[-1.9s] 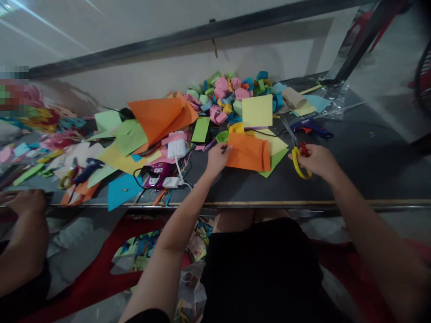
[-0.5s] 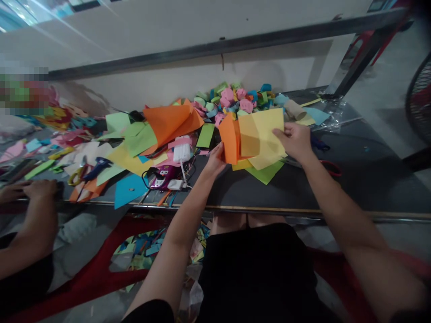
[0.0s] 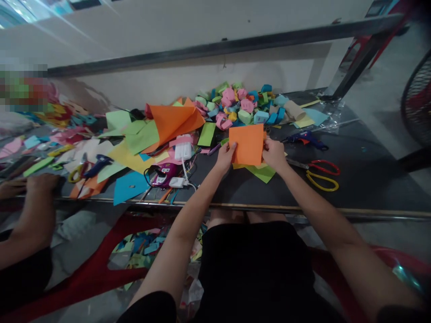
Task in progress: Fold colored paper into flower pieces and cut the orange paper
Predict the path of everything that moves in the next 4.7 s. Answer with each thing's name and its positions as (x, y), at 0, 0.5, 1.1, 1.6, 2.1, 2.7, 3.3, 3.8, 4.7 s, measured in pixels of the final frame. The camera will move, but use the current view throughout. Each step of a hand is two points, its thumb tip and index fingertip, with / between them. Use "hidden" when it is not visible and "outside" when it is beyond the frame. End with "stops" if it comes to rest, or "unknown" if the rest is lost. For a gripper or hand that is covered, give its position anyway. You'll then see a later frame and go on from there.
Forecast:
stack of orange paper sheets: (246, 145) (247, 143) (253, 143) (251, 138) (251, 145) (251, 146) (249, 146) (251, 143) (246, 142)
left hand: (236, 139)/(237, 141) (236, 138)/(234, 140) (240, 143)/(240, 146) (241, 151)/(241, 151) (240, 157)/(239, 156) (240, 151)/(240, 150) (242, 153)/(243, 147) (239, 146)/(240, 148) (241, 150)/(239, 143)
right hand: (255, 142)/(258, 147) (259, 145)/(258, 143) (262, 145)/(263, 145) (257, 156)/(262, 154) (259, 155)/(264, 154) (258, 157)/(259, 154) (259, 155)/(261, 153) (260, 152)/(262, 151) (277, 141)/(276, 143)

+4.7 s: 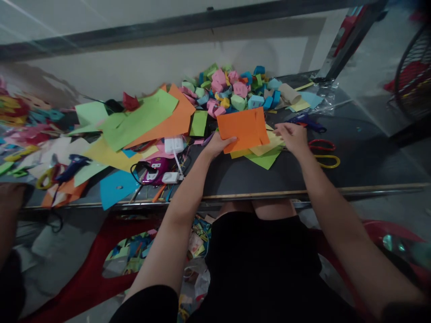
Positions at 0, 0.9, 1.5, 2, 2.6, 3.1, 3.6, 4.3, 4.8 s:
stack of orange paper sheets: (243, 129) (238, 115) (223, 106) (224, 109) (231, 112) (229, 109) (247, 117) (253, 99) (250, 109)
scissors with red and yellow handles: (314, 151) (293, 138) (276, 127) (266, 135) (264, 135) (263, 134) (288, 121) (296, 116) (284, 121)
left hand: (238, 138)/(236, 132) (231, 129)/(229, 123) (219, 122)/(215, 116) (221, 123)/(217, 118) (227, 125)/(222, 119) (225, 124)/(220, 119) (241, 131)/(237, 126) (262, 122)/(256, 134) (256, 130)/(251, 135)

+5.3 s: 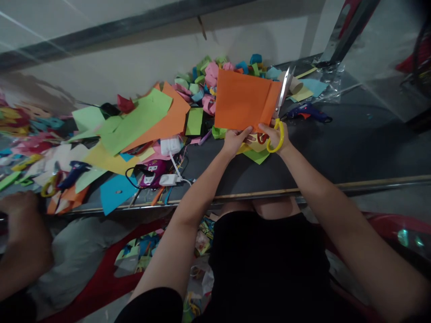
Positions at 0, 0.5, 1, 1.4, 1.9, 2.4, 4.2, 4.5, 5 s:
stack of orange paper sheets: (246, 102) (250, 107) (253, 108) (253, 109) (253, 109) (253, 110) (248, 109) (249, 109) (249, 115)
left hand: (254, 124)/(252, 130) (244, 116)/(245, 127) (229, 112)/(230, 119) (232, 114)/(232, 119) (236, 116)/(234, 122) (236, 117)/(233, 122) (252, 124)/(253, 131) (252, 124)/(253, 132) (252, 123)/(256, 139)

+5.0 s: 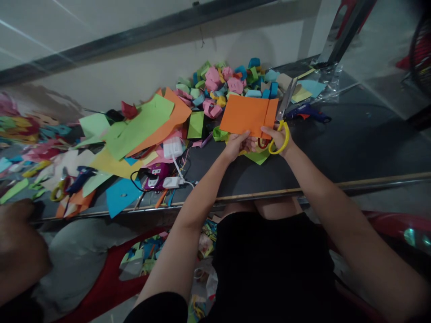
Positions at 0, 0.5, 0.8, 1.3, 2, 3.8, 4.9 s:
stack of orange paper sheets: (249, 117) (245, 119) (244, 120) (243, 120) (199, 109) (209, 110) (211, 109)
scissors with red and yellow handles: (281, 117) (277, 119) (277, 119) (276, 120) (255, 132) hidden (252, 131)
left hand: (252, 125)/(256, 141) (256, 131)/(255, 145) (260, 135)/(257, 148) (261, 137)/(256, 148) (226, 109)/(234, 120) (237, 113)/(245, 128) (237, 113)/(244, 127)
right hand: (259, 126)/(260, 126) (255, 129)/(257, 131) (255, 131)/(259, 131) (255, 131)/(261, 131) (242, 140)/(258, 146) unknown

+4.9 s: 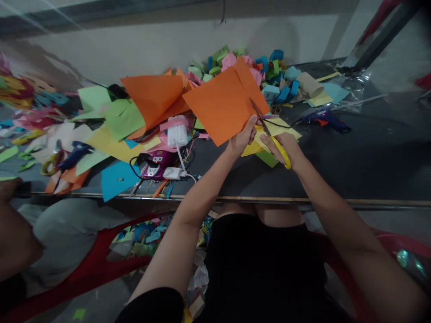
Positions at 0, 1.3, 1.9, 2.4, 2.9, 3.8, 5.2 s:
stack of orange paper sheets: (226, 100) (243, 106) (245, 107) (246, 106) (231, 102) (268, 116) (258, 138)
scissors with red and yellow handles: (267, 131) (274, 130) (275, 129) (276, 129) (277, 130) hidden (317, 99)
left hand: (254, 109)/(258, 126) (270, 119)/(266, 139) (273, 120)/(263, 143) (273, 120)/(263, 143) (263, 112)/(261, 130) (281, 144)/(271, 154) (270, 87)/(268, 90)
right hand: (256, 135)/(273, 153) (262, 133)/(267, 149) (266, 130)/(273, 150) (266, 130)/(274, 151) (283, 136)/(272, 150) unknown

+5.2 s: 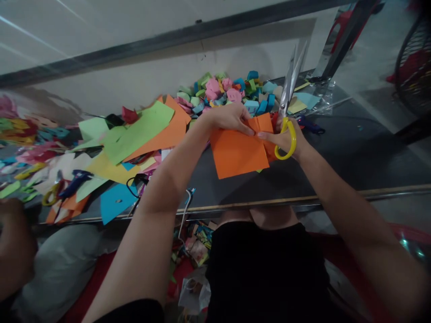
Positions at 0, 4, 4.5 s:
scissors with red and yellow handles: (283, 111) (277, 147) (278, 146)
left hand: (245, 105)/(244, 107) (247, 131)/(248, 122) (251, 130)/(250, 125)
right hand: (254, 135)/(261, 128) (269, 155)/(273, 159) (273, 155)/(278, 161)

